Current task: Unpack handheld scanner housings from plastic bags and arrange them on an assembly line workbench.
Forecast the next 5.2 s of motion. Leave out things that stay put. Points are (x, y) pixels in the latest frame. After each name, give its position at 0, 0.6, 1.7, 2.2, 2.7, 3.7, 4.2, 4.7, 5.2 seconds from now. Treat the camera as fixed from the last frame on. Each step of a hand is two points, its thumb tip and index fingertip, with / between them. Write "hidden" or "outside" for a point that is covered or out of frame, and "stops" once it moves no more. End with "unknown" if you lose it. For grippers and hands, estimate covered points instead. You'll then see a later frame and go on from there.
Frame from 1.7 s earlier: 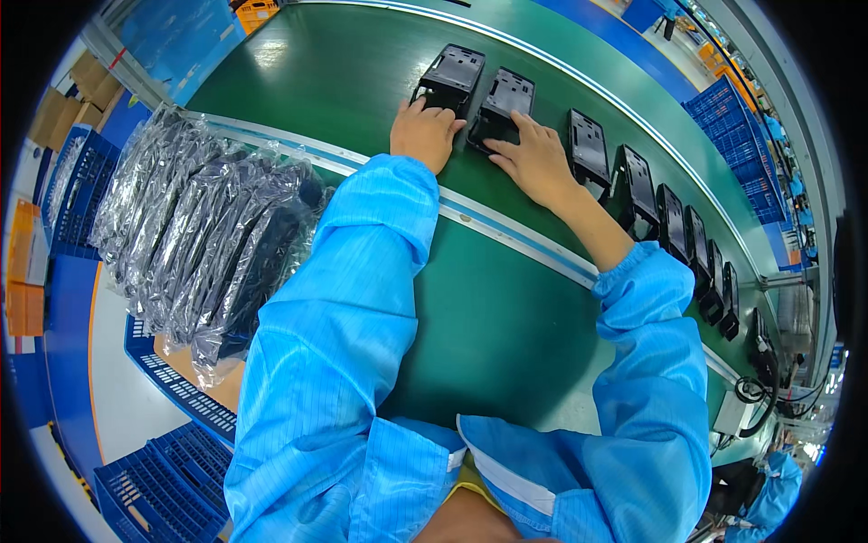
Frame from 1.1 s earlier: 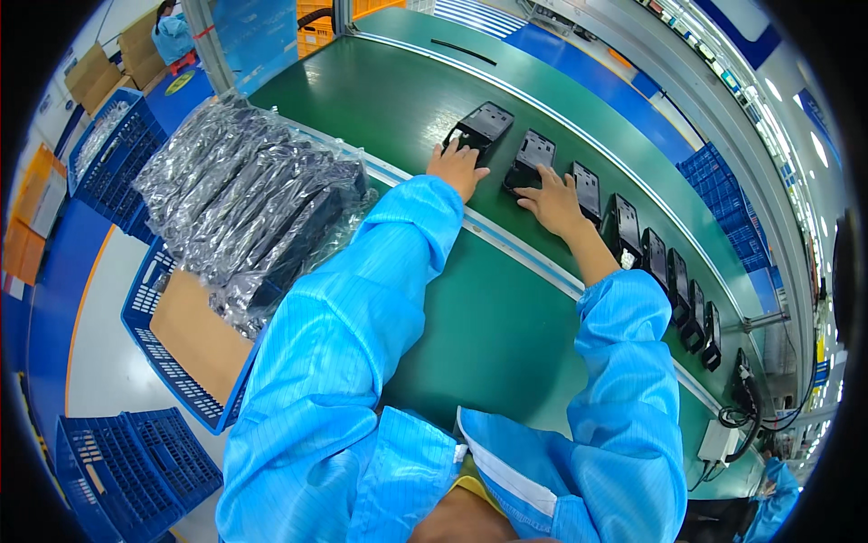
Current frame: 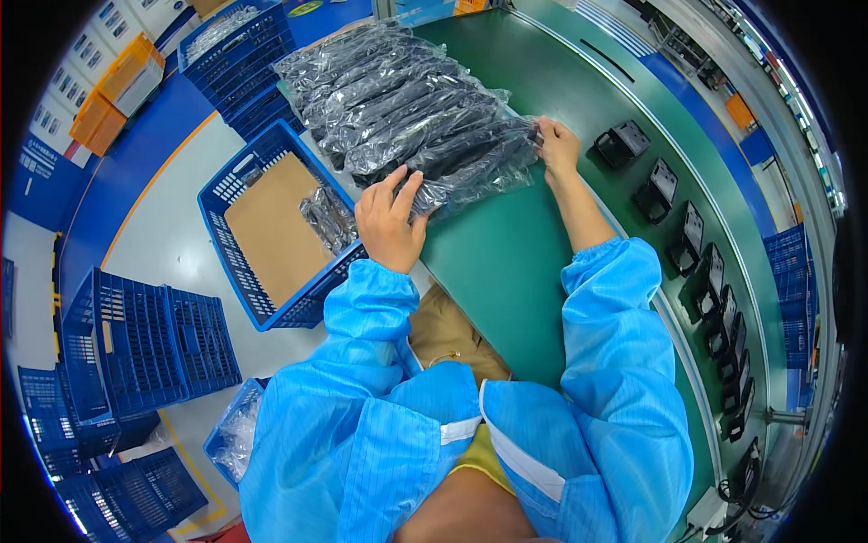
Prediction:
long dark scanner housing: (475, 170) (474, 161) (448, 169) stops
bunch of clear plastic bags: hidden (528, 136) (532, 147) (535, 153) (536, 150) (564, 144) (550, 157) (535, 150) (577, 120)
left hand: (421, 211)/(415, 171) (447, 211)/(434, 179) (384, 178)/(363, 158) (412, 184)/(389, 151) (417, 188)/(402, 162) (418, 187)/(406, 162) (374, 170)/(351, 154) (372, 134)/(367, 122) (386, 131)/(384, 124)
right hand: (540, 117)/(531, 124) (554, 110)/(546, 116) (514, 89)/(509, 98) (516, 90)/(509, 99) (505, 102)/(527, 106) (590, 91)/(595, 111) (514, 87)/(525, 91) (501, 77)/(494, 87) (616, 68)/(611, 74)

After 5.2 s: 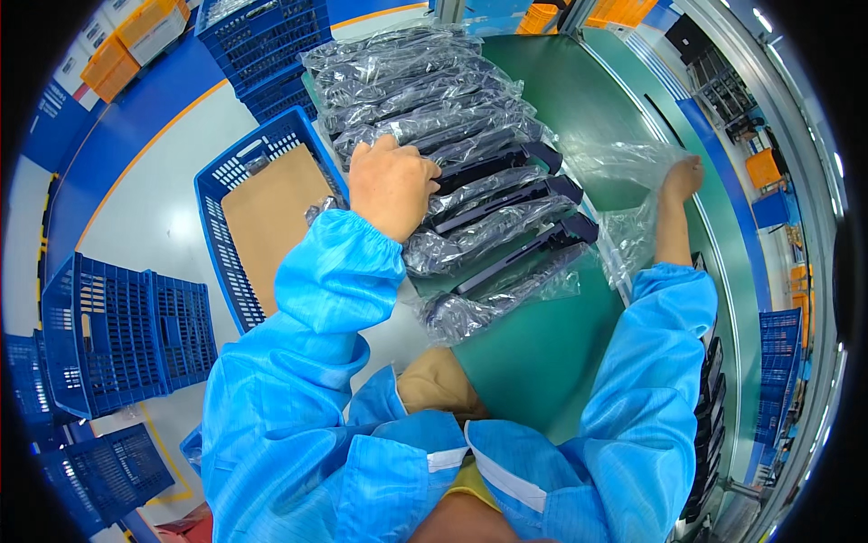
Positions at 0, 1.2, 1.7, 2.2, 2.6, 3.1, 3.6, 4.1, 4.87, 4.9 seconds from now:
long dark scanner housing: (434, 121) (434, 121) (434, 121) (458, 125) stops
long dark scanner housing: hidden (425, 99) (425, 99) (425, 99) (447, 103) stops
long dark scanner housing: hidden hidden hidden (419, 81) (419, 81) (419, 81) (430, 89) (446, 86) (434, 79) (434, 79)
bunch of clear plastic bags: (627, 190) (568, 168) (572, 156) (553, 141) (564, 135) (578, 118) (539, 99) (570, 98) (519, 81) (519, 82)
left hand: (433, 185)/(432, 173) (419, 161)/(411, 151) (411, 151)/(402, 144) (397, 132)/(389, 118) (393, 133)/(393, 113) (392, 109)/(387, 98) (393, 107)/(397, 92) (392, 108)/(399, 98) (369, 95)/(362, 78) (369, 95)/(362, 79)
right hand: (684, 149)/(675, 151) (559, 114)/(556, 113) (583, 103)/(583, 104) (542, 95)/(532, 99) (579, 100)/(571, 103) (511, 83)/(517, 81) (552, 67)/(546, 70) (508, 62)/(519, 66) (517, 59)/(514, 63) (519, 57)/(515, 61)

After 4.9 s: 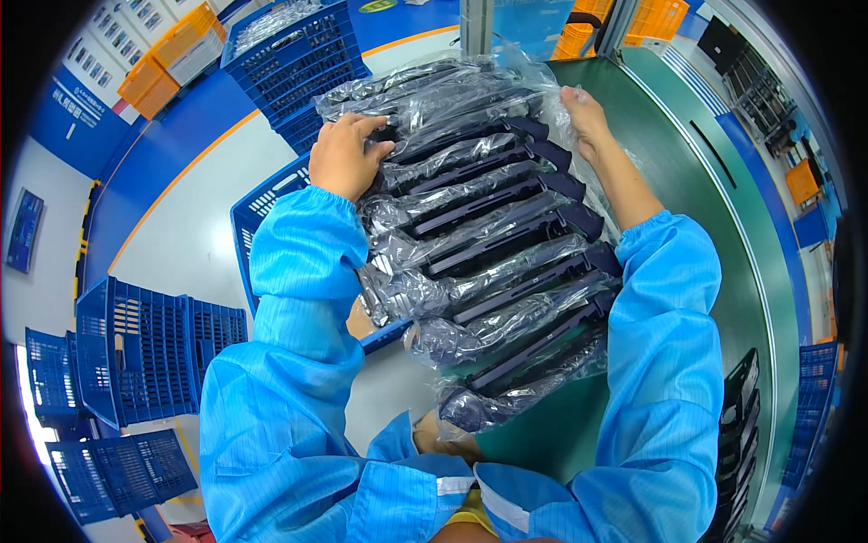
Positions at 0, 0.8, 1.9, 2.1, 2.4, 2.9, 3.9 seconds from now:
long dark scanner housing: (434, 105) (453, 109) (462, 117) (462, 115) (460, 110) (440, 123) (440, 123)
long dark scanner housing: hidden (421, 86) (421, 86) (421, 86) (421, 86) (443, 92) (439, 100)
bunch of clear plastic bags: (553, 115) (601, 142) (575, 136) (570, 132) (616, 143) (596, 129) (578, 130)
left hand: (387, 143)/(380, 124) (415, 132)/(420, 114) (416, 125)/(434, 111) (422, 125)/(434, 110) (420, 117)/(433, 97) (407, 105)/(401, 94) (390, 122)/(382, 114)
right hand: (552, 87)/(548, 91) (607, 82)/(609, 86) (576, 97)/(578, 101) (560, 99)/(565, 100) (655, 112)/(665, 124) (502, 80)/(504, 77) (540, 65)/(549, 76)

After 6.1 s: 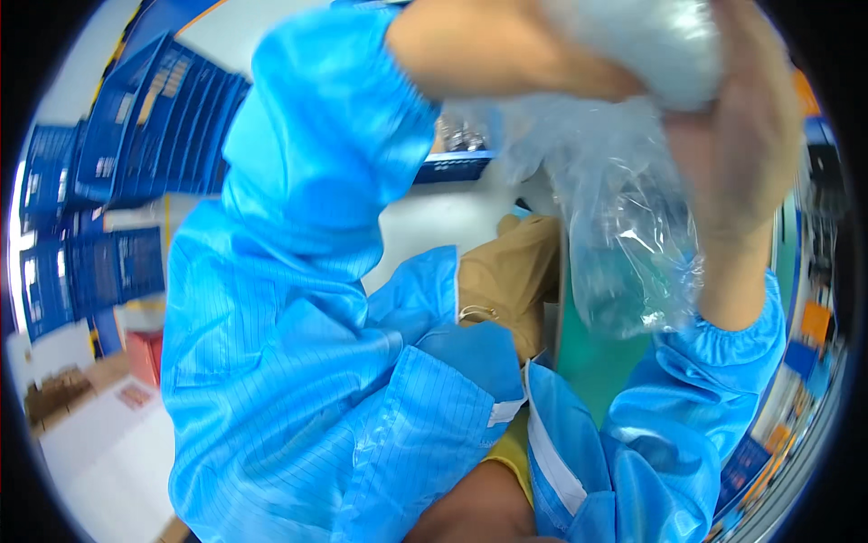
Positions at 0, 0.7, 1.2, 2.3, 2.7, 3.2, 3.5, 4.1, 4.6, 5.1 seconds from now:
long dark scanner housing: (649, 183) (649, 183) (649, 183) (649, 183) (649, 183) (654, 192) (648, 181) (643, 188) (648, 208) (649, 178)
bunch of clear plastic bags: (627, 156) (256, 355) (246, 290) stops
bunch of clear plastic bags: hidden hidden hidden (611, 234) (573, 227) (570, 201) (575, 191) (561, 193) (577, 195) (531, 150)
right hand: outside (629, 327)/(621, 315) (610, 384)/(606, 373) (704, 243)/(689, 225) (710, 245)/(696, 225) (687, 217)/(692, 206) (685, 205)/(686, 203) (686, 208)/(693, 209) (670, 220)/(695, 199) (668, 201)/(684, 171)

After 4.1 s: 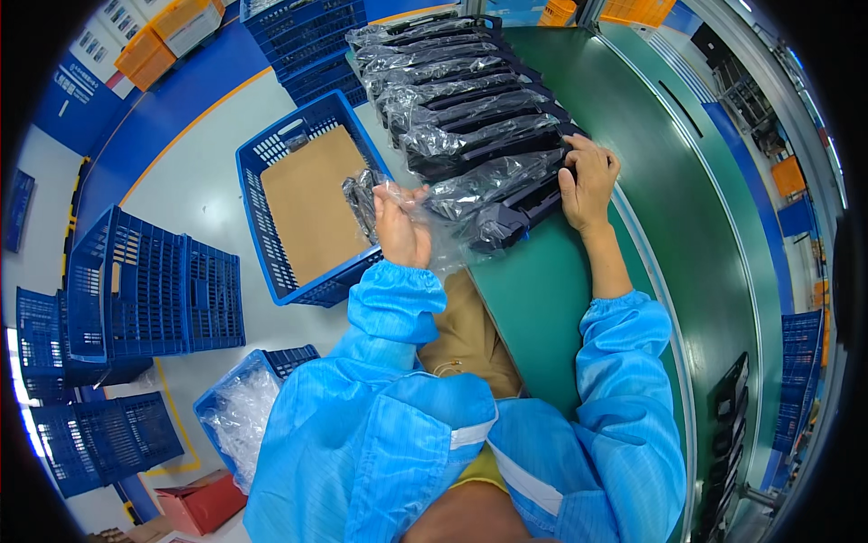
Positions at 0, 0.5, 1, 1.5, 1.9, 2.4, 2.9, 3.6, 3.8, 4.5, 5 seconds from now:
long dark scanner housing: (505, 181) (510, 192) (495, 168) (483, 177) stops
bunch of clear plastic bags: (445, 228) (460, 222) (390, 209) (359, 164) (427, 157) (383, 172) (405, 158) (378, 143) (364, 159) (409, 142) (387, 125)
left hand: (379, 182)/(390, 189) (397, 184)/(414, 182) (230, 196)/(257, 195) (415, 150)/(403, 133) (375, 142)/(397, 144) (270, 178)/(292, 174) (400, 119)/(401, 120) (263, 154)/(288, 137) (263, 119)/(265, 123) (374, 101)/(388, 109) (337, 114)/(355, 111)
right hand: (557, 168)/(567, 165) (543, 188)/(559, 156) (531, 175)/(535, 141) (531, 140)/(534, 122) (532, 135)/(538, 128) (531, 137)/(541, 132) (516, 118)/(523, 102) (508, 119)/(526, 107) (508, 120)/(525, 107) (490, 98)/(508, 82) (471, 99)/(490, 84)

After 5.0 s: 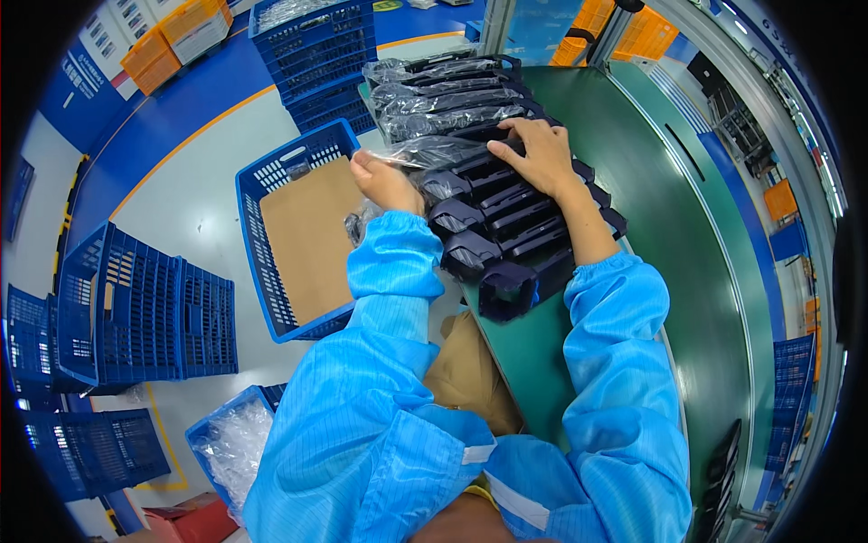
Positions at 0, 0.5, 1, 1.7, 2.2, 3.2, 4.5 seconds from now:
long dark scanner housing: (446, 103) (446, 103) (446, 103) (440, 105) (434, 112) (439, 123) (439, 123)
long dark scanner housing: (442, 86) (442, 86) (442, 86) (442, 86) (442, 86) (429, 100) (432, 110)
bunch of clear plastic bags: (400, 170) (342, 207) (392, 189) (390, 188) (313, 150) (377, 189) (368, 145)
left hand: (350, 154)/(367, 151) (319, 127)/(311, 126) (335, 127)/(345, 124) (358, 111)/(370, 126) (232, 119)/(240, 117) (331, 91)/(352, 99) (359, 71)/(374, 81)
right hand: (491, 150)/(508, 132) (501, 123)/(512, 111) (490, 126)/(513, 129) (471, 112)/(479, 90) (462, 113)/(481, 105) (453, 102)/(460, 91) (468, 93)/(475, 64)

